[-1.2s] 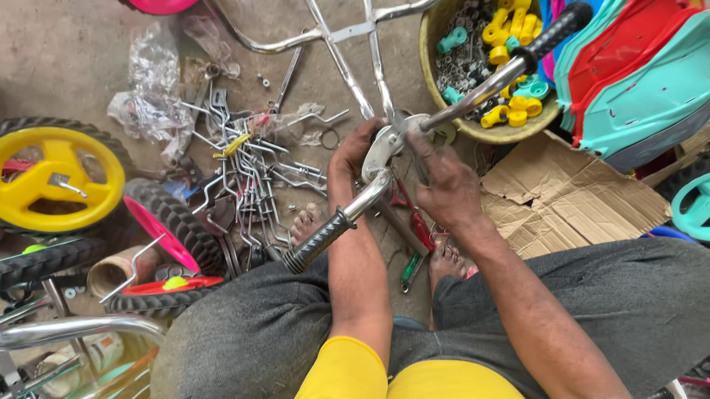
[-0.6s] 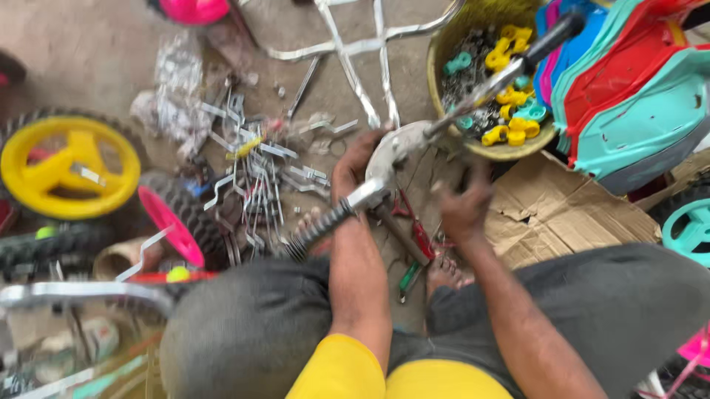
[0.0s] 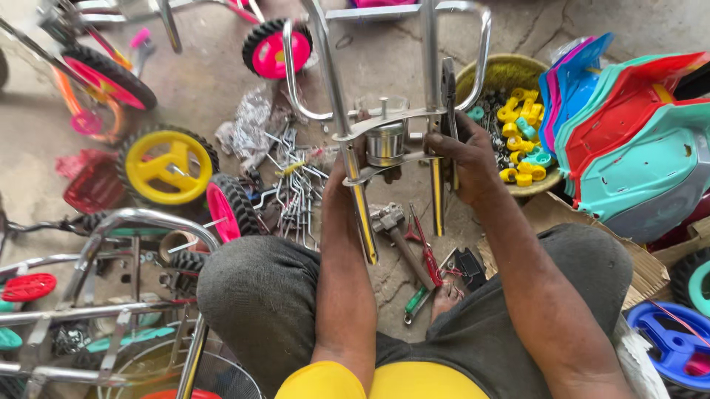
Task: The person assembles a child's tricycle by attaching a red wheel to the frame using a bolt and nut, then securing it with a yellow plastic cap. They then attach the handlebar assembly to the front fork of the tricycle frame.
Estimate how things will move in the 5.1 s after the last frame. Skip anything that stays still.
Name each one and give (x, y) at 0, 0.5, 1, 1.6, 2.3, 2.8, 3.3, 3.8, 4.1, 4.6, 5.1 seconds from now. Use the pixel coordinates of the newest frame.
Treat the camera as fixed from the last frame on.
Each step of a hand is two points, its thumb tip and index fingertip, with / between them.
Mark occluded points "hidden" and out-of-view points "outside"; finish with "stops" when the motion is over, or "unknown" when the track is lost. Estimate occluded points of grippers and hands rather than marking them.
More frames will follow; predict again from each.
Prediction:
chrome tricycle frame with handlebar and fork: (386, 142) (404, 110) (402, 67) (379, 70) (385, 80) (390, 77) (389, 73) (378, 98) (370, 96) (372, 121) (359, 141)
dark metal pliers: (449, 111) (473, 98) (502, 22) (450, 44) (441, 110) (448, 103) (447, 134) hidden hidden hidden hidden
left hand: (361, 115)/(396, 131) (385, 133)/(381, 98) (376, 94)/(384, 73) (354, 53)/(338, 45) (351, 61)/(360, 81) (357, 60)/(362, 70) (354, 58)/(368, 69) (365, 84)/(371, 80) (359, 73)/(373, 77) (355, 116)/(365, 137) (340, 140)/(352, 152)
right hand: (433, 138)/(433, 122) (450, 111)/(449, 100) (483, 55)/(461, 66) (436, 58)/(428, 67) (457, 50)/(444, 54) (465, 51)/(449, 56) (456, 100)/(438, 103) (401, 148)/(388, 142) (393, 144)/(388, 147) (394, 152)/(370, 128) (383, 149)/(368, 151)

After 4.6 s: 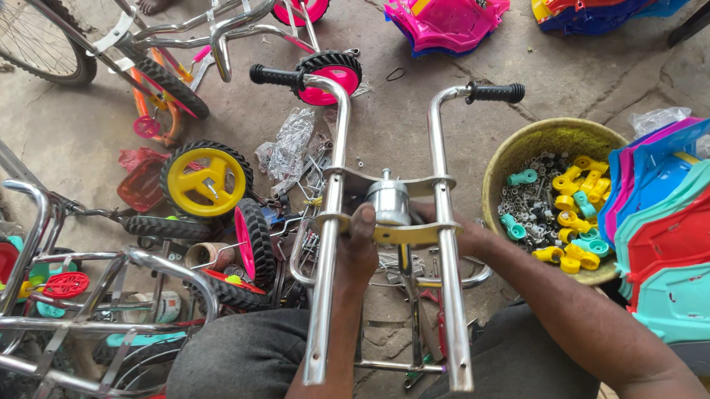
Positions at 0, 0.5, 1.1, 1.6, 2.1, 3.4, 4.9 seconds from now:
chrome tricycle frame with handlebar and fork: (389, 213) (378, 223) (409, 185) (416, 186) (418, 180) (414, 176) (413, 166)
dark metal pliers: hidden hidden hidden (423, 221) (422, 221) (402, 212) (402, 209)
left hand: (365, 212)/(379, 227) (352, 224)/(366, 234) (379, 188)/(380, 171) (384, 172)/(388, 158) (382, 170)/(387, 159) (374, 169)/(391, 172) (378, 163)/(382, 155)
right hand: (406, 251)/(390, 215) (403, 236)/(390, 230) (401, 210)/(402, 205) (398, 208)/(392, 204) (392, 207)/(394, 206) (388, 194)/(392, 184) (389, 193)/(393, 187)

